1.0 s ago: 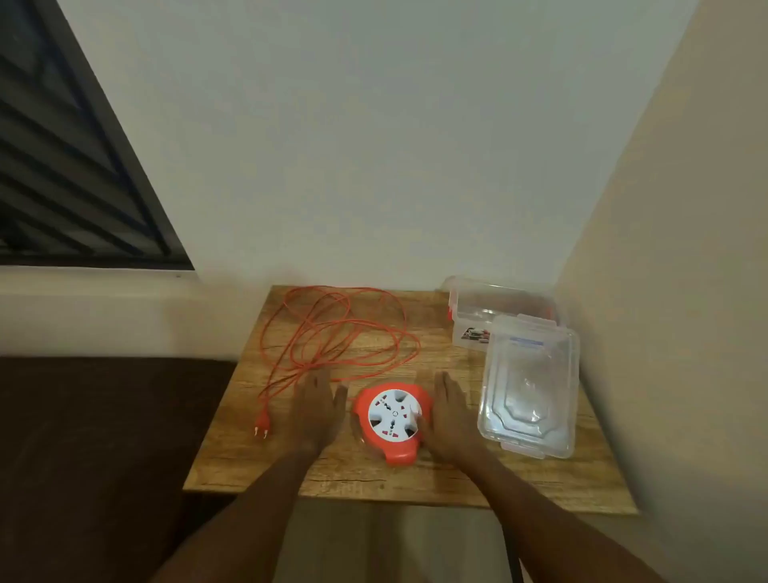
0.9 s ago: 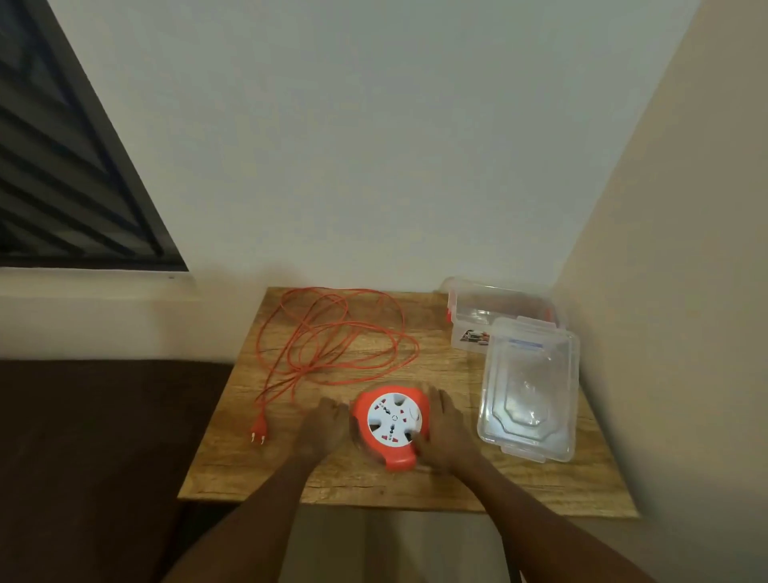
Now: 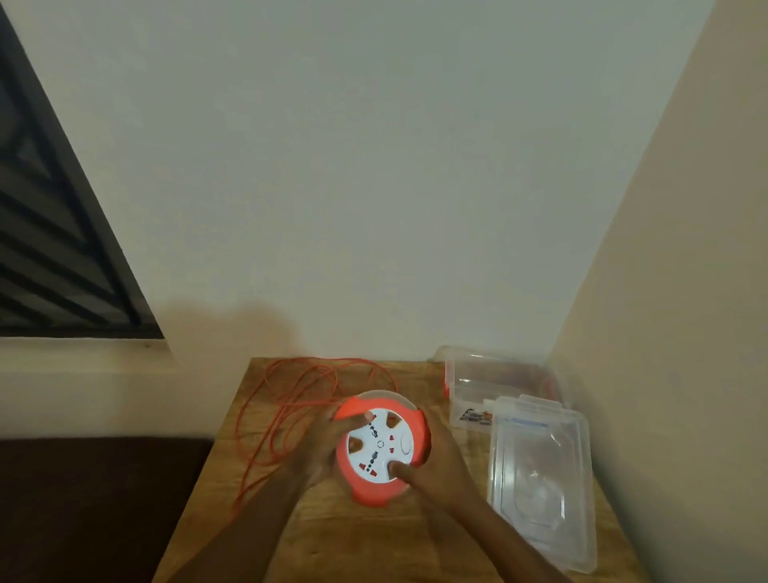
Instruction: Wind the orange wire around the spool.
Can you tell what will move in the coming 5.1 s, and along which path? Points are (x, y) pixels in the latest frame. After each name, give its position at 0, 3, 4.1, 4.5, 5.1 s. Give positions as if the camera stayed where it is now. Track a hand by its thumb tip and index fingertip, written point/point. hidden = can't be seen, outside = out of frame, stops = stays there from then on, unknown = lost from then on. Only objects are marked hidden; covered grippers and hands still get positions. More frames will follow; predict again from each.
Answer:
orange and white extension cord spool: (380, 446) (378, 422) (367, 416) (358, 405) (361, 389)
orange wire with plug: (292, 409) (306, 454) (295, 462) stops
left hand: (373, 423)/(368, 411) (371, 364)/(365, 388) (365, 356)/(361, 382) (353, 349)/(351, 374) (348, 334)/(349, 360)
right hand: (384, 469)/(407, 411) (374, 439)/(358, 391) (382, 436)/(345, 433) (370, 424)/(332, 390) (389, 419)/(357, 406)

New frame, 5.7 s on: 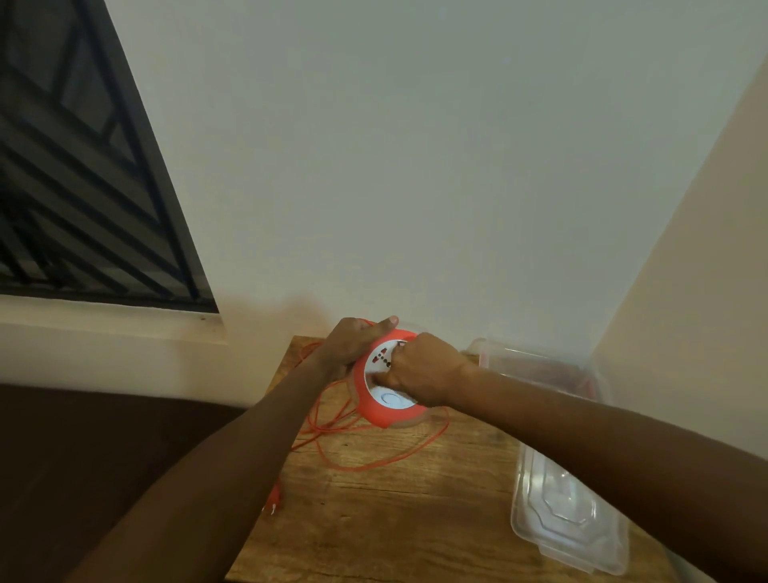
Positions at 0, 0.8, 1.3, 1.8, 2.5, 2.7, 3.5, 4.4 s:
orange and white extension cord spool: (395, 376) (398, 364) (399, 364) (401, 356) (401, 367) (405, 363) (407, 349) (406, 343)
left hand: (395, 318)/(390, 346) (392, 308)/(390, 338) (396, 307)/(392, 337) (388, 302)/(390, 328) (400, 309)/(394, 338) (400, 305)/(396, 336) (397, 294)/(397, 323) (403, 287)/(399, 316)
right hand: (410, 389)/(371, 371) (425, 384)/(391, 382) (414, 376)/(375, 368) (393, 374)/(388, 333) (427, 381)/(381, 379) (429, 378)/(386, 372) (423, 368)/(418, 355) (411, 364)/(394, 323)

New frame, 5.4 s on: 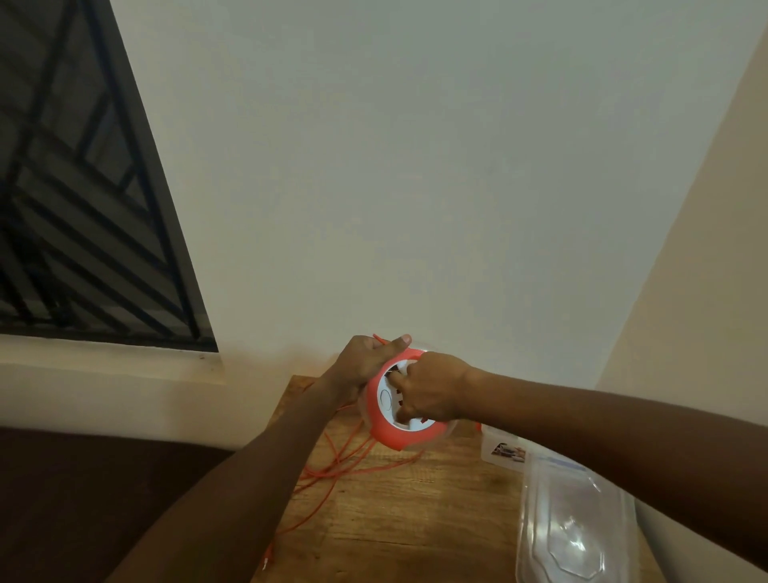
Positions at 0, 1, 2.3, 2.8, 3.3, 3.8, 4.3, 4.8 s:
orange and white extension cord spool: (406, 397) (407, 380) (408, 374) (401, 372) (408, 385) (402, 375) (399, 376) (396, 375)
left hand: (407, 337)/(394, 370) (396, 324)/(391, 357) (392, 320)/(390, 349) (386, 318)/(387, 343) (396, 327)/(395, 355) (390, 316)/(392, 342) (381, 321)/(385, 344) (382, 317)/(384, 344)
right hand: (430, 412)/(394, 411) (421, 399)/(398, 399) (396, 393)/(392, 339) (423, 394)/(392, 383) (426, 402)/(401, 380) (412, 395)/(386, 354) (391, 395)/(386, 337) (428, 389)/(397, 385)

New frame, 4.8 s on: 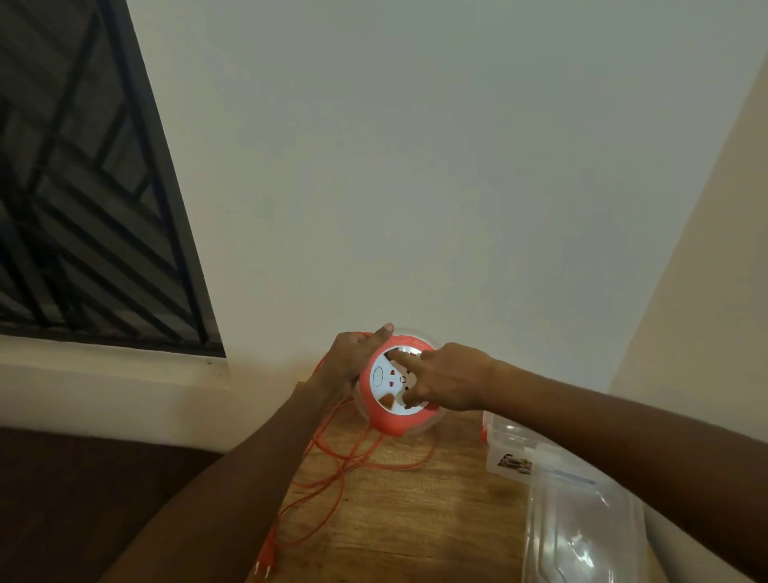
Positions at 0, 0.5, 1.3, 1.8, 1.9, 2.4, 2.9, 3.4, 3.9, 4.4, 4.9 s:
left hand: (388, 325)/(390, 352) (393, 328)/(395, 353) (391, 330)/(388, 358) (392, 333)/(386, 365) (392, 333)/(386, 364) (400, 331)/(397, 360) (393, 327)/(390, 355) (389, 329)/(390, 357) (392, 326)/(390, 357) (395, 328)/(396, 354) (390, 339)/(389, 367)
right hand: (433, 397)/(402, 393) (427, 407)/(387, 396) (392, 406)/(395, 354) (437, 404)/(404, 400) (437, 404)/(398, 400) (430, 407)/(389, 394) (391, 392)/(400, 347) (432, 405)/(402, 398) (418, 398)/(382, 392) (407, 405)/(386, 363) (391, 409)/(403, 353)

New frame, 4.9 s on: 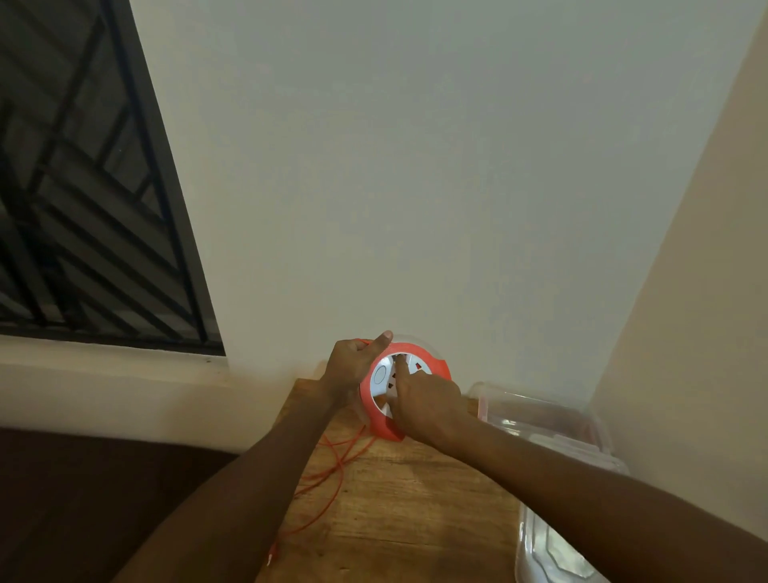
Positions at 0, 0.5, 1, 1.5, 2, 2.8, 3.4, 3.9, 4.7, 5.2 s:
orange and white extension cord spool: (402, 386) (399, 382) (399, 398) (403, 388) (389, 394) (393, 391) (398, 373) (393, 377) (389, 386) (388, 392)
orange wire with plug: (336, 464) (337, 465) (333, 472) (333, 469) (327, 473) (329, 471) (330, 468) (327, 469) (323, 474) (322, 475)
left hand: (388, 333)/(387, 361) (387, 329)/(388, 356) (393, 344)/(393, 368) (387, 335)/(389, 359) (378, 341)/(374, 371) (383, 337)/(383, 361) (381, 323)/(380, 348) (375, 327)/(378, 350) (381, 334)/(380, 359) (381, 335)/(381, 359)
right hand: (390, 400)/(401, 346) (407, 402)/(374, 385) (415, 411)/(381, 394) (391, 402)/(397, 352) (422, 415)/(402, 411) (412, 405)/(372, 401) (385, 391)/(394, 343) (403, 408)/(380, 386) (405, 402)/(368, 393) (399, 411)/(364, 394)

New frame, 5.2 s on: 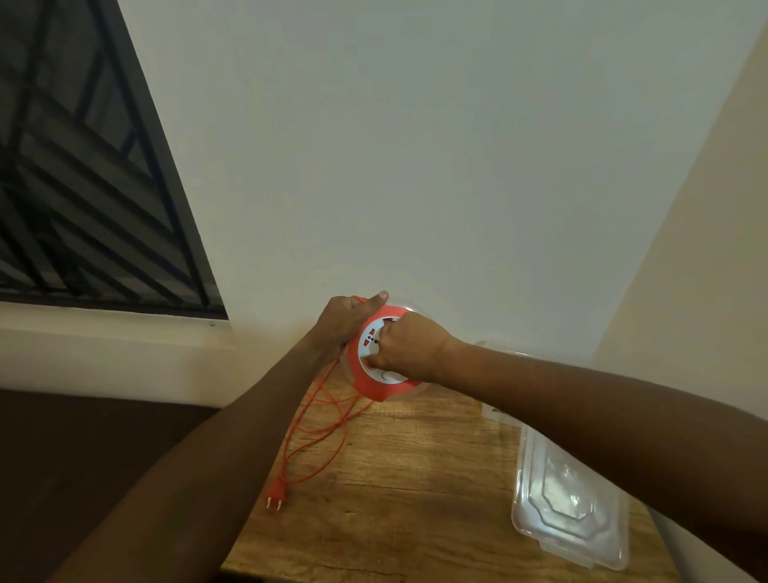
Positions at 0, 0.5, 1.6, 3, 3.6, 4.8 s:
orange and white extension cord spool: (389, 350) (396, 328) (393, 342) (388, 341) (371, 324) (387, 332)
left hand: (381, 293)/(381, 317) (375, 276)/(378, 303) (380, 284)/(382, 310) (375, 287)/(376, 313) (362, 266)/(364, 283) (378, 275)/(379, 297)
right hand: (400, 367)/(365, 351) (377, 333)/(389, 291) (413, 366)/(375, 368) (371, 350)/(395, 316) (378, 335)/(358, 317) (370, 333)/(385, 298)

